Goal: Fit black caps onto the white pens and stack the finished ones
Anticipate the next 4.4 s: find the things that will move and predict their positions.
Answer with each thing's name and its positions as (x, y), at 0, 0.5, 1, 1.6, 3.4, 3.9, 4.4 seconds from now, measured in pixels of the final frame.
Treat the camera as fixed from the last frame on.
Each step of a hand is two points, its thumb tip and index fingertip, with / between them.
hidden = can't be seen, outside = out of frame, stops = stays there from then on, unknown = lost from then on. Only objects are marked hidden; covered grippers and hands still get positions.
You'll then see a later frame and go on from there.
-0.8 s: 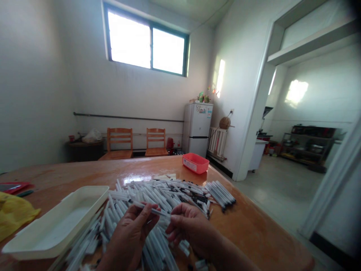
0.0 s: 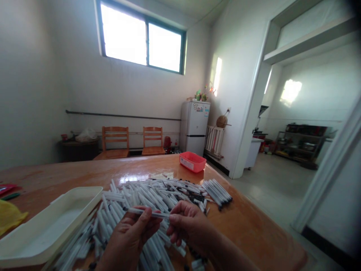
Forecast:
white pen with black tip: (150, 213) (149, 214) (149, 213) (142, 213) hidden hidden hidden
left hand: (156, 212)/(150, 213) (157, 212)/(151, 214) (156, 212)/(151, 214) (153, 216)/(155, 206) (162, 226)/(165, 207) (162, 226)/(164, 208) (163, 229)/(166, 211)
right hand: (171, 217)/(172, 217) (172, 217)/(173, 218) (172, 215)/(173, 216) (176, 207)/(176, 210) (232, 194)/(231, 196) (233, 192)/(230, 192) (203, 187)/(201, 187)

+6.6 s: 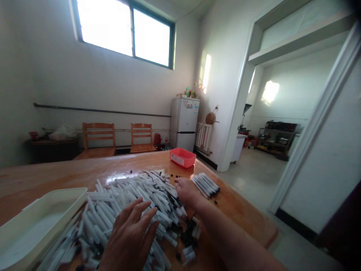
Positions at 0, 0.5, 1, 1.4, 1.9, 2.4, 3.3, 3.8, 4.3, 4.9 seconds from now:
left hand: (155, 224)/(158, 210) (156, 224)/(159, 211) (155, 224)/(158, 212) (155, 224)/(158, 211) (155, 224)/(158, 212) (151, 221)/(151, 208) (149, 221)/(140, 203) (149, 223)/(141, 204) stops
right hand: (177, 184)/(174, 184) (218, 199)/(218, 201) (198, 192)/(198, 193) (206, 188)/(205, 190) (207, 200)/(202, 201) (190, 201)/(187, 202) (191, 177)/(188, 178) (191, 185)/(191, 181) (194, 186)/(194, 185) (195, 189)/(193, 188)

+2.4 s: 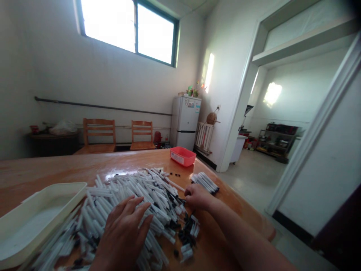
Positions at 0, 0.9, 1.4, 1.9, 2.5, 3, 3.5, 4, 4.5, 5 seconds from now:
left hand: (150, 217)/(151, 204) (148, 218)/(139, 200) (148, 220)/(140, 201) (149, 220)/(141, 201) (149, 218)/(142, 200) (147, 217)/(140, 200) (146, 215)/(138, 198) (146, 218)/(138, 201) stops
right hand: (189, 199)/(185, 200) (191, 176)/(188, 177) (190, 184)/(190, 180) (193, 184)/(193, 183) (195, 188)/(192, 186) (195, 193)/(192, 192) (161, 192)/(158, 193) (188, 187)/(185, 187) (180, 177)/(181, 174) (173, 177)/(174, 174)

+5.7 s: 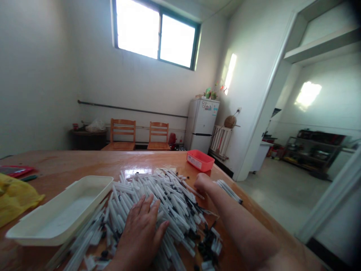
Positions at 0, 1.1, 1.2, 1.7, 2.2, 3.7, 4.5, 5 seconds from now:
bunch of capped white pens: (229, 191) (229, 191) (229, 191) (229, 191) (229, 191) (211, 177) (207, 178) (206, 179)
right hand: (192, 184)/(193, 183) (186, 177)/(188, 174) (186, 176)/(188, 174) (163, 183)/(164, 186) (214, 186)/(212, 186) (206, 182)/(208, 173) (205, 183)/(207, 175) (204, 183)/(206, 176)

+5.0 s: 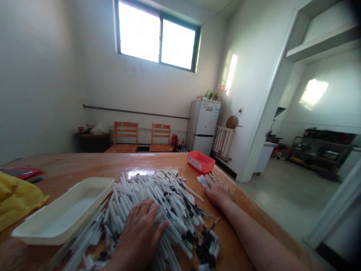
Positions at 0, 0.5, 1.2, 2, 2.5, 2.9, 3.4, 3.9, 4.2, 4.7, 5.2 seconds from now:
cream plastic tray: (68, 210) (68, 210) (68, 210) (80, 192) (85, 184) (85, 186) stops
bunch of capped white pens: (205, 181) (209, 182) (219, 186) stops
left hand: (164, 223)/(160, 208) (163, 222)/(160, 206) (149, 205)/(145, 198) unknown

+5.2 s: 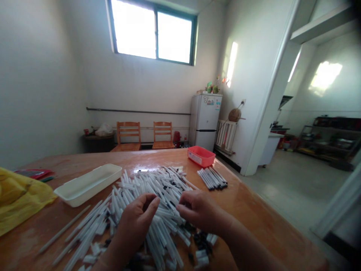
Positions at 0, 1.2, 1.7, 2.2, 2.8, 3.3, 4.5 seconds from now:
white pen barrel: hidden hidden (163, 209) (167, 209) (178, 212) (177, 210) (166, 210)
thin ink refill: (172, 204) (182, 186) (189, 180) (196, 172) (194, 176) (188, 181) hidden
left hand: (160, 201)/(161, 201) (157, 198)/(159, 202) (159, 198)/(164, 201) (171, 209)/(176, 209) (180, 223)/(186, 221) (179, 223)/(185, 219) (170, 208)/(175, 206)
right hand: (180, 209)/(183, 213) (185, 207)/(186, 210) (172, 226)/(170, 223) (192, 181)/(191, 183) (191, 184)/(190, 185) (184, 192)/(183, 196) (207, 216)/(210, 218)

